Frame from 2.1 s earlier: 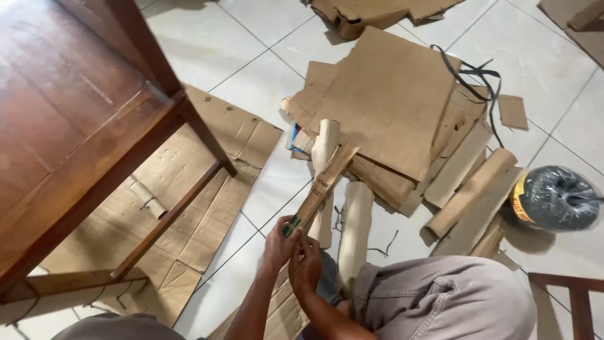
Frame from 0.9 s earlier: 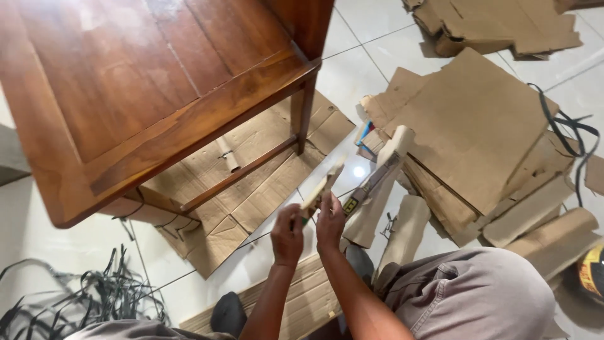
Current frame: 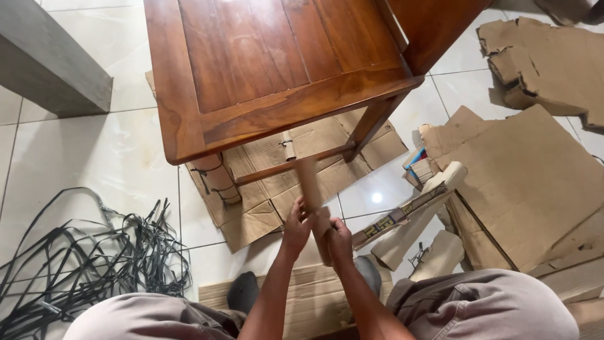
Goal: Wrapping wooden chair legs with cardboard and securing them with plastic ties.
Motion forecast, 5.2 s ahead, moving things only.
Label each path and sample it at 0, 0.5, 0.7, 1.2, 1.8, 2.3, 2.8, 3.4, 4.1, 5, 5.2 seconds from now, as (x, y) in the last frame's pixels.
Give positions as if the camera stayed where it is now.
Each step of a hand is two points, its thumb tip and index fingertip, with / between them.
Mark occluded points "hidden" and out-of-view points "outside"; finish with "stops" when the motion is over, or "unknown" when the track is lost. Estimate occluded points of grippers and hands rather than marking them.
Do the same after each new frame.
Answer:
folded cardboard sleeve: (314, 208) (299, 187) (301, 174) (295, 172) (295, 172) (294, 173) (291, 186) (294, 179) stops
black plastic tie: hidden hidden hidden hidden hidden hidden hidden hidden (143, 255) (279, 223) (299, 220)
left hand: (321, 215)/(310, 196) (288, 188)/(280, 192) (287, 177)/(282, 181) (275, 169)/(277, 182) (272, 182)/(273, 176) (274, 182)/(272, 180) (268, 201)/(268, 188) (231, 245)/(226, 236) (168, 244)/(155, 249) (283, 223)/(281, 220) (299, 226)/(297, 222)
right hand: (327, 233)/(321, 226) (322, 193)/(313, 170) (321, 173)/(309, 154) (315, 169)/(309, 157) (316, 168)/(311, 162) (314, 171)/(311, 165) (308, 189)/(304, 176) (290, 198)/(288, 167) (278, 239)/(273, 230) (278, 215)/(277, 216) (296, 203)/(297, 204)

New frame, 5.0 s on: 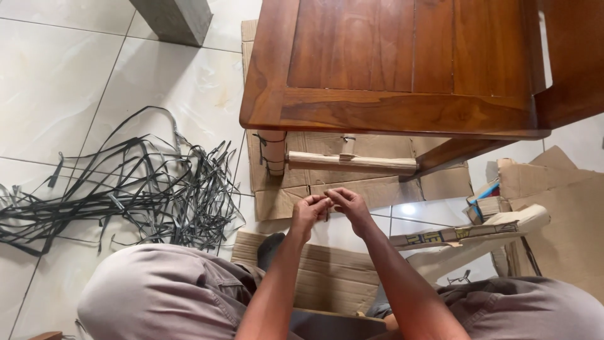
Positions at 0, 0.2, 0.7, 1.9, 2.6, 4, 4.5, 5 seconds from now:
black plastic tie: (327, 200) (347, 202) (374, 203) (400, 202) (396, 171) hidden hidden hidden
left hand: (330, 201)/(328, 197) (346, 208)/(344, 205) (358, 210)/(356, 212) (389, 160)/(397, 155) (387, 172)/(383, 170) (375, 155)/(368, 157) (371, 157)/(370, 154) (386, 163)/(384, 163)
right hand: (329, 192)/(327, 193) (349, 185)/(349, 187) (403, 185)/(403, 188) (403, 187)/(402, 193) (402, 156)/(403, 165) (407, 153)/(403, 157) (412, 152)/(408, 153) (422, 140)/(415, 139)

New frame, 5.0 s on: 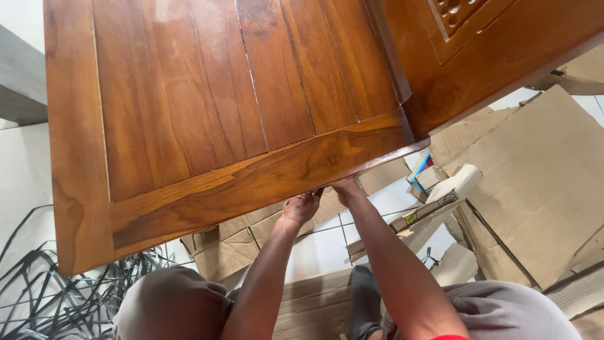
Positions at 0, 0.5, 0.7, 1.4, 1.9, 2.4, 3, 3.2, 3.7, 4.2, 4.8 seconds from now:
folded cardboard sleeve: hidden hidden hidden hidden hidden (320, 188) (276, 198) stops
black plastic tie: hidden hidden (339, 182) (330, 196) (330, 195) (330, 191) (327, 197) (327, 198) (331, 203) (327, 193) (330, 187)
left hand: (319, 191)/(319, 188) (325, 185)/(326, 181) (318, 190)/(324, 184) (328, 192)/(321, 196) (326, 194)/(320, 194) (320, 186)/(317, 192) (324, 179)/(314, 189) (321, 179)/(312, 190) (327, 185)/(318, 187) (331, 192)/(328, 186) (332, 189)/(328, 185)
right hand: (345, 158)/(338, 157) (345, 166)/(335, 161) (341, 181)/(337, 180) (325, 198)/(331, 190) (331, 198)/(328, 198) (333, 201)/(330, 200) (332, 207)/(331, 209) (333, 213)/(331, 214) (338, 221)/(337, 222) (332, 198)/(331, 199) (327, 190)/(330, 188)

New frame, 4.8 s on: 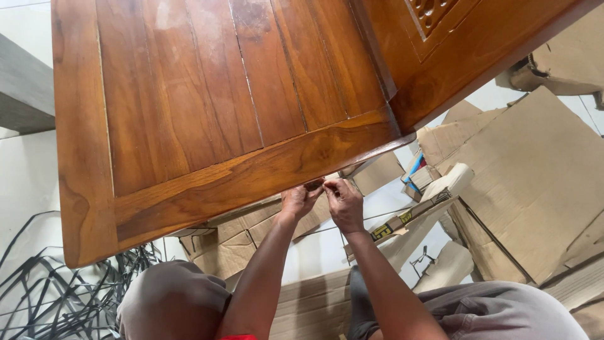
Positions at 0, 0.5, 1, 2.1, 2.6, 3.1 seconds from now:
left hand: (326, 187)/(322, 183) (330, 187)/(324, 185) (320, 182)/(318, 179) (310, 181)/(307, 181) (310, 179)/(311, 174) (301, 179)/(300, 177)
right hand: (321, 186)/(323, 184) (329, 186)/(332, 185) (331, 187)/(331, 189) (332, 196)/(331, 200) (328, 192)/(327, 185) (324, 184)/(325, 184)

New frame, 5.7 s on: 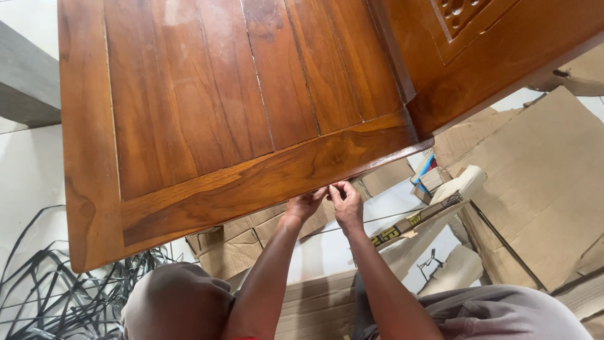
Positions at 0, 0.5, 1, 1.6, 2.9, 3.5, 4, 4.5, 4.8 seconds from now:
black plastic tie: (329, 189) (331, 192) (328, 194) (324, 186) (315, 185) stops
black plastic tie: hidden hidden hidden hidden hidden (121, 286) (191, 257) (266, 274) (267, 268)
left hand: (329, 198)/(328, 192) (300, 179)/(310, 185) (323, 192)/(318, 192) (314, 186)/(320, 178) (169, 271)/(163, 273) (142, 281)/(135, 274) (202, 251)/(191, 250) (266, 248)/(266, 245) (265, 243)/(265, 239)
right hand: (329, 187)/(329, 187) (330, 198)/(330, 202) (328, 203)/(326, 207) (327, 229)/(330, 232) (264, 268)/(267, 264) (259, 266)/(262, 264) (249, 257)/(251, 255) (257, 244)/(259, 243) (266, 236)/(264, 236)

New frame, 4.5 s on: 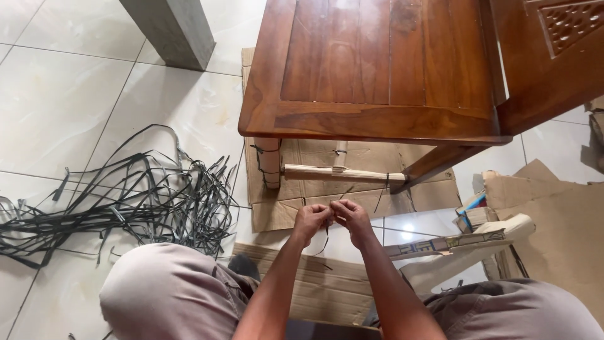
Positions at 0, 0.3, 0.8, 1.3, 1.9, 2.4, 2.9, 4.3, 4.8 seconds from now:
black plastic tie: (327, 232) (330, 227) (354, 203) (358, 201) (351, 178) (351, 182) (350, 185) hidden (348, 189)
left hand: (333, 211)/(332, 211) (335, 206)/(335, 205) (353, 192)/(351, 191) (349, 173)/(351, 170) (356, 173)/(345, 177) (348, 184)/(344, 185) (354, 179)/(347, 176) (339, 182)/(345, 179) (352, 188)/(346, 192)
right hand: (331, 202)/(331, 204) (339, 200)/(336, 201) (358, 207)/(353, 213) (360, 198)/(358, 202) (358, 169)/(355, 171) (357, 167)/(354, 173) (353, 179)/(352, 183) (357, 169)/(367, 169) (350, 189)/(357, 184)

